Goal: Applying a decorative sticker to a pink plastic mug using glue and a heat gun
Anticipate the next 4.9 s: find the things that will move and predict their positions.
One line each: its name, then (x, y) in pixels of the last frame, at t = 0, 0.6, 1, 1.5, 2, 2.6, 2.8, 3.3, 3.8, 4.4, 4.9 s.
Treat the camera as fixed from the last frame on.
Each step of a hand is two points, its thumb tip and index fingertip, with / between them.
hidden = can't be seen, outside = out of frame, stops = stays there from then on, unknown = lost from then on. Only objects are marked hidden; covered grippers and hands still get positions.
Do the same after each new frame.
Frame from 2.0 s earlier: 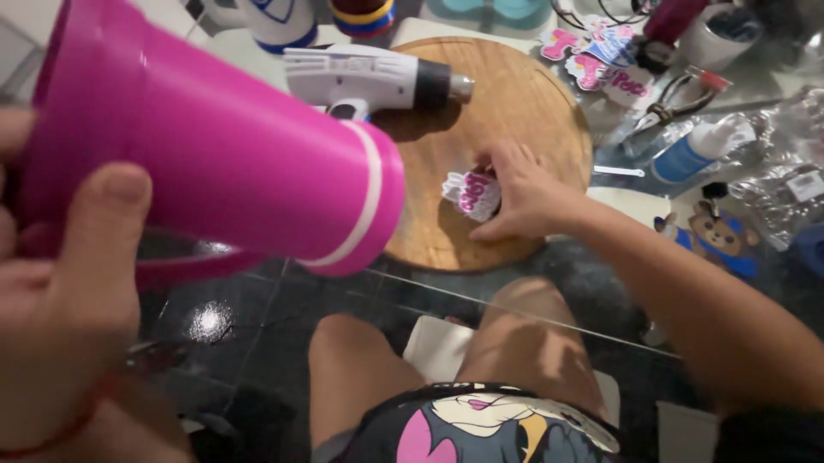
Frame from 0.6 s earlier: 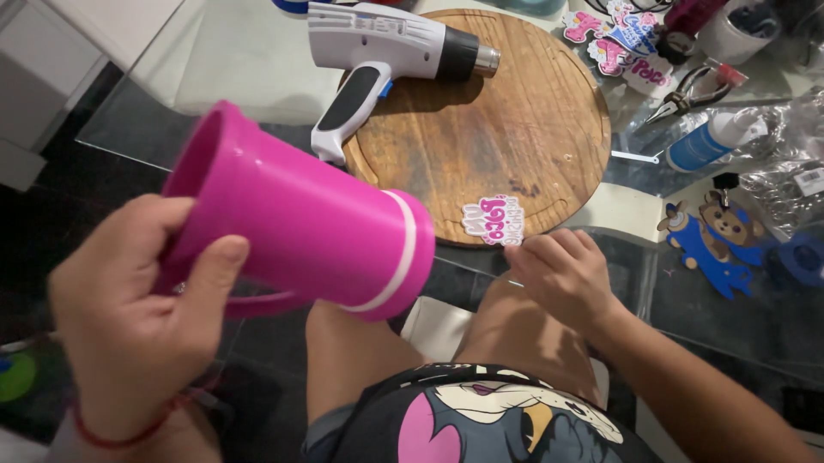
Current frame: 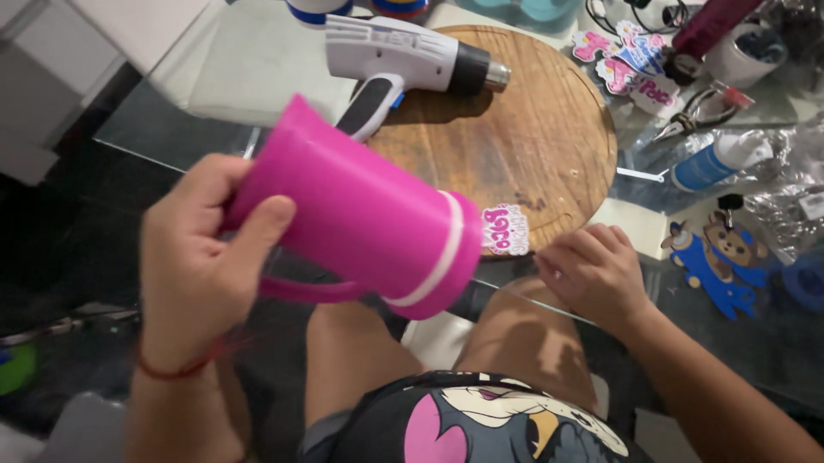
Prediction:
pink plastic mug with white stripe: (354, 216) (399, 224) (537, 225) (535, 213) (537, 214) (539, 214) (539, 216) (532, 213) (527, 212) (523, 207) (537, 207)
white and pink 'Un Poco' sticker: (502, 230) (524, 231) (687, 157) (540, 186) (536, 187) (528, 189) (536, 198) (537, 202) (545, 199) (548, 195) (554, 191)
left hand: (280, 202)/(277, 193) (331, 207)/(329, 191) (488, 154)/(489, 162) (474, 140)/(492, 116) (515, 188)/(493, 120) (520, 197)/(502, 110) (503, 208)/(566, 171) (513, 197)/(559, 178) (523, 200)/(561, 169) (532, 202)/(561, 165) (536, 197)/(567, 158)
right hand: (536, 250)/(546, 262) (538, 259)/(542, 255) (740, 162)/(751, 172) (585, 177)/(586, 183) (572, 174)/(568, 180) (561, 176)/(566, 184) (555, 176)/(565, 180) (566, 204)/(561, 179) (518, 216)/(571, 201) (527, 212)/(567, 191) (520, 208)/(590, 214)

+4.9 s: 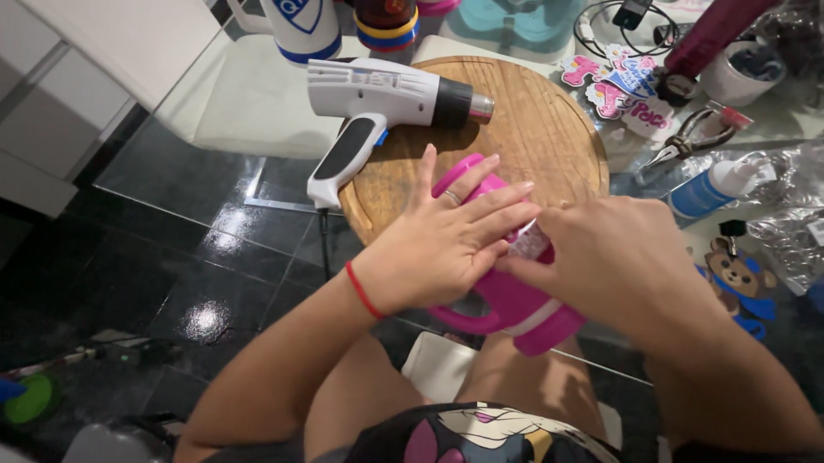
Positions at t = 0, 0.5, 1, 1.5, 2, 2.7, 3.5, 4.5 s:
left hand: (508, 249)/(538, 207) (534, 244)/(555, 205) (546, 265)/(553, 210) (534, 252)/(551, 216) (543, 260)/(550, 215) (535, 255)/(549, 218) (533, 251)/(548, 217) (536, 258)/(549, 220)
right hand: (492, 259)/(566, 263) (507, 260)/(560, 261) (543, 325)/(551, 248) (557, 326)/(544, 242) (554, 342)/(539, 258) (551, 334)/(541, 260) (561, 326)/(549, 270) (572, 329)/(543, 262)

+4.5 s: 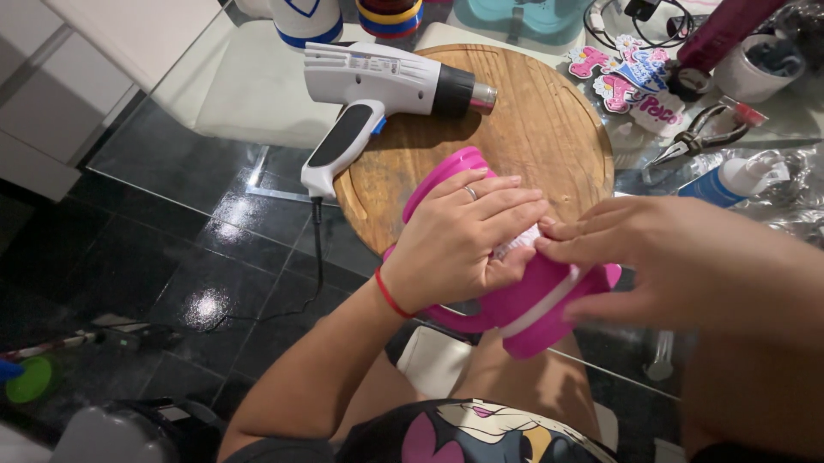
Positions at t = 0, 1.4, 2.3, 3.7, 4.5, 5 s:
right hand: (564, 320)/(538, 252) (553, 316)/(542, 267) (553, 293)/(583, 287) (554, 290)/(595, 292) (564, 291)/(575, 284) (556, 295)/(535, 253)

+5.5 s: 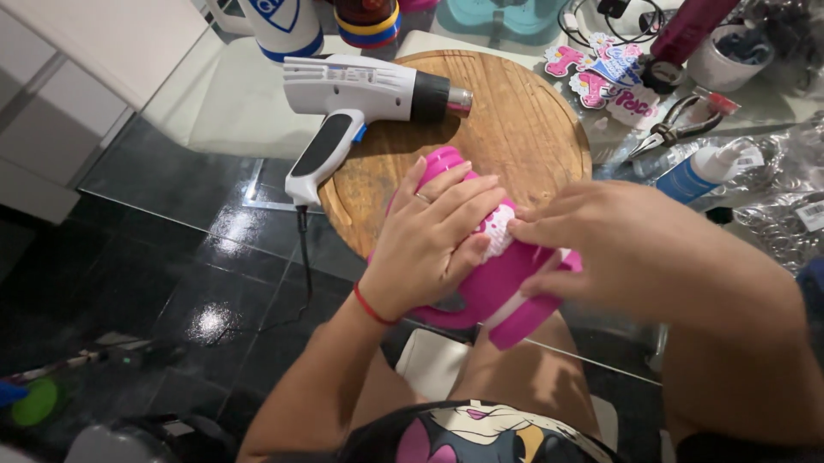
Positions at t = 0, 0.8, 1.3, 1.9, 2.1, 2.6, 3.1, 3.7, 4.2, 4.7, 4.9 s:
pink plastic mug with white stripe: (479, 247) (490, 248) (486, 247) (482, 248) (480, 248) (481, 247) (473, 242) (658, 255) (774, 215) (739, 209) (742, 209)
white and pink 'Un Poco' sticker: (494, 229) (495, 226) (483, 226) (476, 226) (475, 228) (476, 227) (469, 220) (682, 264) (751, 261) (714, 263) (713, 265)
left hand: (489, 235)/(502, 195) (503, 243)/(506, 193) (504, 259)/(503, 198) (494, 256)/(498, 198) (489, 260)/(498, 204) (492, 260)/(498, 200) (413, 193)/(411, 164) (719, 177)/(732, 127) (657, 312)/(607, 305) (666, 301)/(599, 297) (667, 300)/(590, 292)
right hand: (523, 286)/(511, 241) (528, 296)/(499, 254) (527, 296)/(503, 235) (528, 295)/(503, 236) (526, 301)/(502, 235) (529, 300)/(504, 236) (519, 301)/(502, 227) (712, 292)/(618, 201) (728, 267)/(661, 178) (660, 272)/(634, 218) (667, 283)/(643, 228)

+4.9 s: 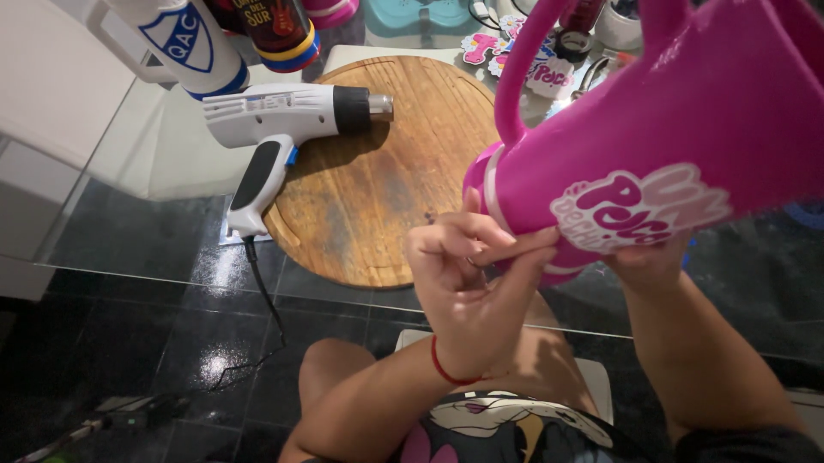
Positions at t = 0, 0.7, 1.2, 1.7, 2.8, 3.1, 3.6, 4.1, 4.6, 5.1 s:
pink plastic mug with white stripe: (650, 154) (642, 144) (581, 168) (542, 181) (503, 221) (505, 221) (501, 226) (492, 229) (464, 138) (470, 123)
white and pink 'Un Poco' sticker: (637, 211) (631, 192) (591, 168) (551, 176) (513, 217) (513, 227) (508, 231) (504, 236) (482, 162) (486, 141)
left hand: (551, 253)/(475, 260) (558, 255)/(506, 252) (499, 277)/(511, 268) (486, 204)/(512, 187) (542, 255)/(512, 145) (516, 266)/(439, 138) (526, 266)/(489, 170) (400, 189)/(347, 144) (313, 74)/(352, 126) (338, 58)/(366, 106)
right hand: (600, 237)/(574, 189) (629, 206)/(602, 152) (610, 197)/(558, 160) (572, 207)/(521, 153) (535, 206)/(493, 178) (542, 213)/(487, 184) (527, 250)/(482, 179) (538, 249)/(483, 208) (644, 110)/(599, 118) (628, 112)/(591, 126)

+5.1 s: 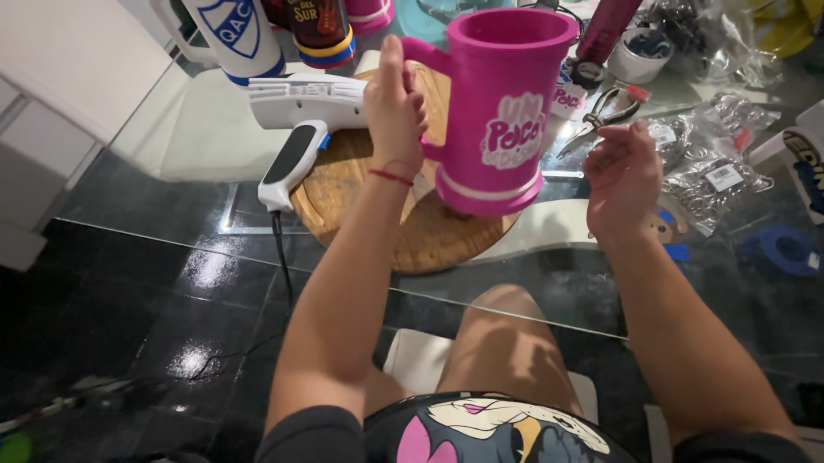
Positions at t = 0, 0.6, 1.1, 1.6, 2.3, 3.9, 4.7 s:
pink plastic mug with white stripe: (501, 113) (509, 117) (566, 139) (551, 148) (574, 197) outside (451, 3)
left hand: (393, 42)/(411, 88) (394, 44)/(414, 93) (563, 212)/(550, 181) (522, 121)/(524, 83) (546, 273)/(529, 138) (544, 13)/outside (551, 73)/(554, 56)
right hand: (637, 123)/(603, 133) (630, 130)/(604, 132) (665, 139)/(610, 100) (621, 146)/(587, 98) (589, 200)/(564, 141) (496, 200)/(496, 212) (501, 195)/(501, 210)

